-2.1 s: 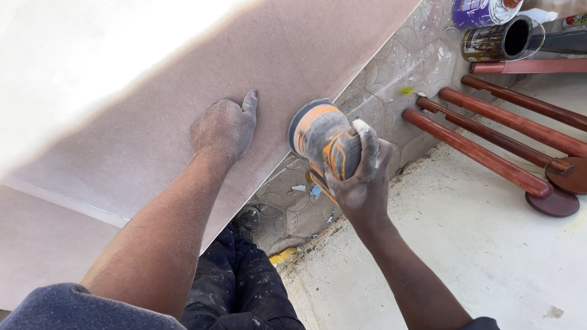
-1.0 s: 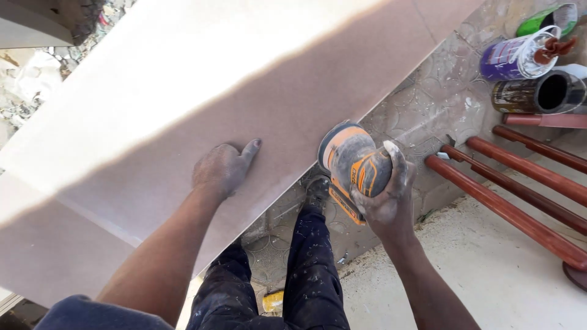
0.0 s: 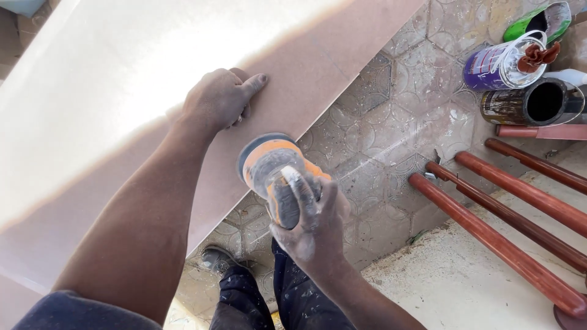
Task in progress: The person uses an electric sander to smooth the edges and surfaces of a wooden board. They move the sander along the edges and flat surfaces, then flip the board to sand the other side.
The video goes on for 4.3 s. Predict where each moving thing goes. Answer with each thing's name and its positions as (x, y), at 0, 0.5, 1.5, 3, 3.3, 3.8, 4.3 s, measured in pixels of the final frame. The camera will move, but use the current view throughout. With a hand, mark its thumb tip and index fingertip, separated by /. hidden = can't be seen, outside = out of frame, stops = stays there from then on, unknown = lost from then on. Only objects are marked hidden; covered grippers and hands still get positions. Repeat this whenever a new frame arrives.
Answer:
orange and grey cordless sander: (280, 179) (408, 53) (323, 108) (336, 125) (281, 203) (378, 94) (270, 214)
left hand: (263, 77)/(243, 112) (276, 60)/(245, 90) (258, 59)/(251, 80) (249, 58)/(245, 79) (250, 55)/(242, 80) (269, 64)/(252, 83) (275, 85)/(260, 100)
right hand: (274, 221)/(293, 174) (411, 80)/outside (324, 128)/(362, 60) (332, 146)/(378, 87) (273, 231)/(311, 202) (376, 107)/(437, 71) (272, 227)/(309, 207)

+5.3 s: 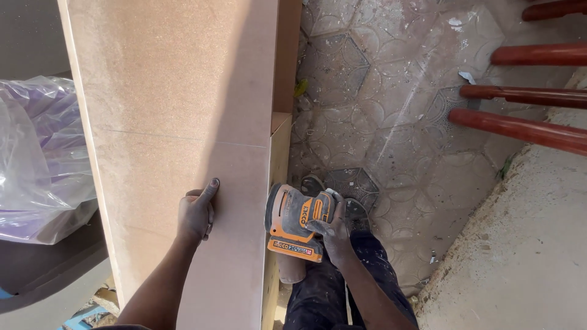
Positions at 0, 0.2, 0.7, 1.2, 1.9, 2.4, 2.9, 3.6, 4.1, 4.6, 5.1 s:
orange and grey cordless sander: (298, 220) (301, 207) (316, 134) (316, 120) (319, 106) (283, 125) (289, 124) (332, 114) (323, 101) (330, 36) (322, 91)
left hand: (216, 180)/(213, 219) (224, 182)/(225, 221) (330, 33)/(309, 31) (329, 20)/(311, 28) (330, 17)/(313, 26) (335, 16)/(332, 1) (331, 16)/(328, 5) outside outside outside outside
right hand: (314, 218)/(336, 189) (310, 207)/(325, 183) (324, 129)/(334, 111) (318, 123)/(326, 94) (322, 104)/(323, 75) (278, 105)/(270, 90) (281, 114)/(272, 86) (351, 103)/(346, 88) (337, 77)/(315, 85) (347, 18)/(338, 25) (336, 73)/(340, 69)

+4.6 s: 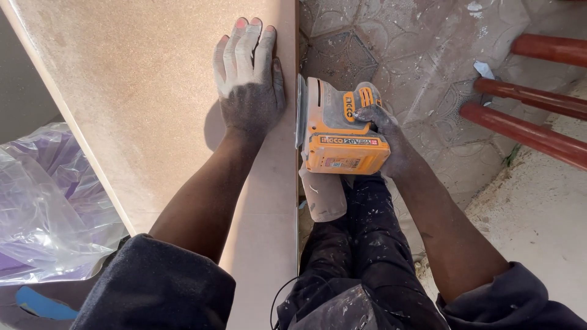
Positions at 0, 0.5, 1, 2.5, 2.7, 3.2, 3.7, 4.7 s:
orange and grey cordless sander: (339, 126) (334, 176) (338, 165) (340, 66) outside (342, 77) (346, 73) outside
left hand: (271, 59)/(270, 29) (269, 59)/(267, 30) (274, 62)/(270, 27) outside outside outside outside outside
right hand: (356, 113)/(346, 109) (347, 166)/(350, 144) (352, 146)/(339, 152) (360, 62)/(375, 14) outside (356, 56)/(346, 59) (375, 51)/(375, 40) outside

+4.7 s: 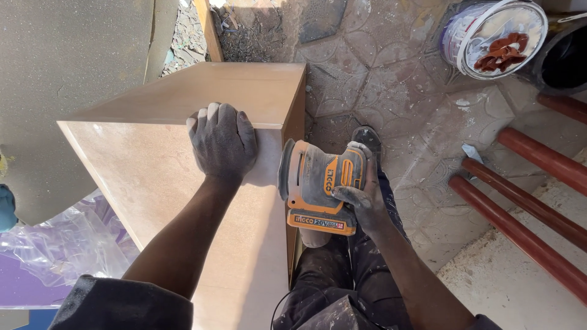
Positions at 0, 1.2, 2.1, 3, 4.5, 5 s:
orange and grey cordless sander: (321, 185) (338, 222) (411, 218) (482, 263) (434, 154) (418, 207)
large wooden board cabinet: (188, 197) (188, 197) (214, 216) (262, 200) stops
left hand: (243, 114)/(237, 123) (262, 160)/(238, 138) (262, 202)/(271, 184) (442, 242)/(437, 246) (436, 186)/(432, 164) (427, 183)/(431, 167)
right hand: (335, 185)/(357, 143) (349, 219)/(356, 189) (425, 222)/(464, 180) (498, 272)/(525, 238) (444, 153)/(451, 120) (442, 211)/(455, 189)

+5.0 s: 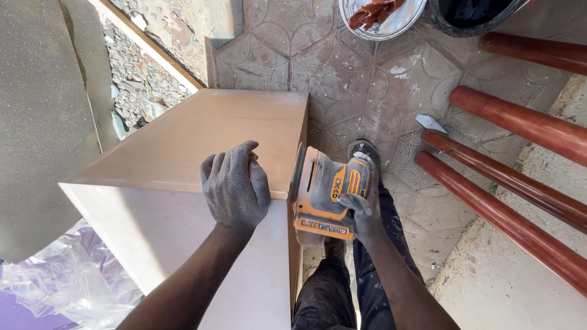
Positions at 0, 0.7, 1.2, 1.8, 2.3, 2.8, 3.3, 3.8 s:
orange and grey cordless sander: (328, 192) (331, 176) (330, 149) (330, 146) (339, 180) (328, 135) (317, 96) (338, 168)
left hand: (253, 162)/(258, 144) (256, 165)/(261, 152) (259, 163)/(266, 157) (262, 164)/(266, 157) (260, 161)/(257, 138) (263, 156)/(255, 137) (259, 144)/(250, 123) (270, 151)/(262, 130)
right hand: (348, 193)/(372, 166) (342, 177)/(368, 141) (345, 148)/(342, 144) (338, 139)/(348, 124) (354, 184)/(361, 127) (325, 143)/(331, 94) (315, 92)/(316, 60) (345, 167)/(363, 128)

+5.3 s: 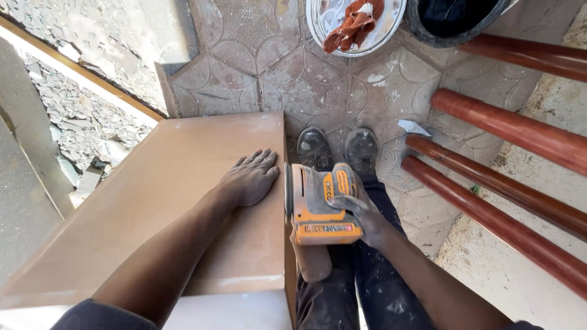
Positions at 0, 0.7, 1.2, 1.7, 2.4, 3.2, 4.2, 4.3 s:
orange and grey cordless sander: (321, 202) (310, 145) (307, 146) (305, 142) (312, 140) (311, 173) (303, 151) (302, 160)
left hand: (279, 166)/(275, 154) (284, 137)/(274, 127) (288, 148)/(273, 124) (289, 140)/(275, 124) (250, 114)/(253, 105) (258, 116)/(263, 106) (282, 135)/(276, 115) (285, 136)/(277, 115)
right hand: (330, 203)/(342, 175) (307, 138)/(329, 128) (311, 137)/(320, 133) (309, 130)/(319, 125) (318, 148)/(325, 105) (319, 181)/(334, 147) (300, 153)/(334, 149) (299, 164)/(330, 158)

